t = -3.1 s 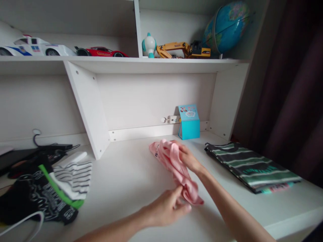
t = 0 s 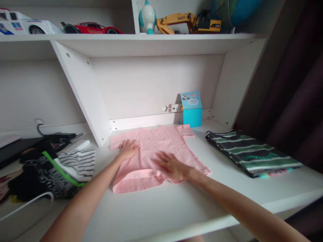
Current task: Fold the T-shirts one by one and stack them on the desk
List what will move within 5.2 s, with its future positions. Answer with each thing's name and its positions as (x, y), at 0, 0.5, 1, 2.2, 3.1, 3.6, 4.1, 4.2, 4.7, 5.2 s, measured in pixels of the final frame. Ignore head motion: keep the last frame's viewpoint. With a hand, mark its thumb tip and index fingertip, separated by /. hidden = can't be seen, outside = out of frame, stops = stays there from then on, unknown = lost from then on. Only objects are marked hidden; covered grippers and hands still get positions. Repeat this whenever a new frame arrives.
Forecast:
pink T-shirt with black lettering: (155, 153) (159, 154) (155, 159) (160, 158) (158, 162) (159, 163) (166, 158) (168, 158) (174, 160) (173, 160)
left hand: (139, 146)/(135, 141) (140, 149)/(140, 144) (139, 152)/(139, 145) (162, 198)/(168, 179) (119, 142)/(116, 142) (117, 144)/(115, 143) (128, 126)/(127, 124) (135, 123)/(133, 121) (161, 124)/(159, 124) (155, 139)/(154, 135)
right hand: (161, 173)/(156, 161) (139, 189)/(132, 175) (177, 165)/(173, 154) (165, 197)/(160, 173) (161, 199)/(158, 174) (108, 208)/(108, 204) (147, 181)/(142, 182) (155, 179)/(151, 180) (172, 189)/(168, 191) (170, 189)/(169, 192)

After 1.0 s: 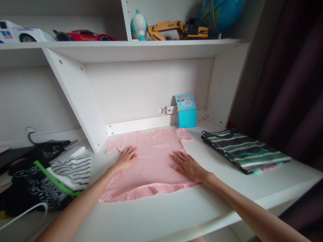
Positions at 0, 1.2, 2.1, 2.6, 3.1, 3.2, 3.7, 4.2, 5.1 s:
pink T-shirt with black lettering: (153, 161) (157, 160) (156, 165) (157, 165) (163, 160) (165, 160) (171, 162) (170, 161) (170, 165)
left hand: (137, 155)/(136, 148) (160, 200)/(166, 180) (115, 147)/(112, 146) (113, 148)/(112, 148) (124, 129)/(123, 128) (131, 127)/(130, 124) (157, 126)/(156, 126) (152, 141)/(151, 137) (153, 145)/(150, 139)
right hand: (174, 166)/(170, 155) (163, 199)/(157, 175) (158, 201)/(155, 176) (104, 215)/(104, 211) (144, 184)/(139, 185) (153, 181)/(148, 183) (170, 191)/(165, 192) (168, 191)/(166, 194) (189, 136)/(191, 136)

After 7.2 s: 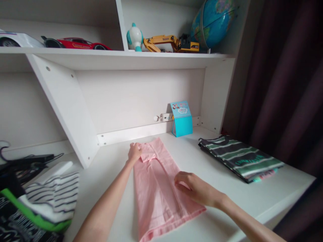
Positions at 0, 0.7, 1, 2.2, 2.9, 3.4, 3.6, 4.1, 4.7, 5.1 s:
pink T-shirt with black lettering: (160, 183) (159, 183) (159, 182) (159, 181) (161, 184) (163, 183) (161, 193) (160, 175) (156, 169) (156, 174)
left hand: (141, 150)/(142, 145) (153, 157)/(148, 150) (155, 157)/(146, 150) (154, 156)/(145, 151) (153, 156)/(147, 150) (160, 226)/(158, 193) outside/(163, 241) (142, 164)/(139, 167) (137, 158)/(139, 153) (137, 159)/(139, 158)
right hand: (179, 185)/(175, 189) (153, 148)/(153, 144) (155, 147)/(156, 142) (155, 145)/(157, 140) (165, 184)/(161, 168) outside/(189, 207) outside/(187, 228) (173, 157)/(174, 158) (163, 151)/(165, 148) (165, 153)/(167, 149)

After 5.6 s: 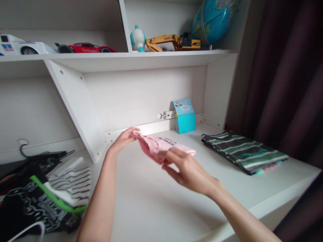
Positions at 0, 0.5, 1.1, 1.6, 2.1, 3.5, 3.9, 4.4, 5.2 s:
pink T-shirt with black lettering: (164, 148) (167, 170) (186, 171) (189, 176) (198, 177) (246, 144) (245, 146) stops
white T-shirt with black stripes: (69, 185) (69, 185) (69, 185) (69, 185) (69, 185) (69, 185) (63, 183) (100, 158) (179, 154)
left hand: (138, 140)/(139, 133) (157, 159)/(160, 150) (173, 162)/(173, 152) (166, 194)/(169, 177) (178, 176)/(177, 168) (107, 157)/(108, 159) (88, 174)/(87, 174) (147, 154)/(149, 157) (166, 163)/(169, 156)
right hand: (169, 162)/(162, 161) (176, 171)/(172, 161) (192, 163)/(190, 154) (206, 165)/(205, 164) (213, 167)/(208, 164) (213, 146)/(210, 145) (171, 157)/(171, 155) (176, 150)/(176, 149) (191, 145)/(192, 143)

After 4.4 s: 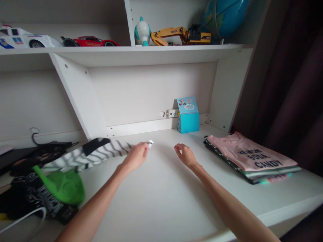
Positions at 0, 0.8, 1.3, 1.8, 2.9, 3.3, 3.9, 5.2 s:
white T-shirt with black stripes: (96, 153) (178, 154) (134, 190) (147, 173) (163, 157) (167, 187) (162, 174) (160, 176)
left hand: (144, 152)/(146, 155) (162, 162)/(166, 156) (149, 151)/(151, 149) (134, 144)/(129, 139) (150, 155)/(148, 145) (144, 179)/(150, 170) (150, 148)/(147, 143) (144, 157)/(140, 149)
right hand: (174, 149)/(175, 149) (191, 147)/(192, 144) (154, 195)/(145, 182) (182, 163)/(175, 147) (172, 152)/(171, 145) (188, 176)/(181, 166) (158, 158)/(160, 149) (195, 174)/(195, 161)

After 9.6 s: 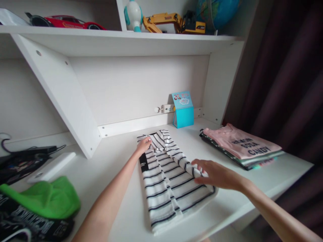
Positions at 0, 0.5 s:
right hand: (195, 175)/(192, 164) (202, 178)/(191, 172)

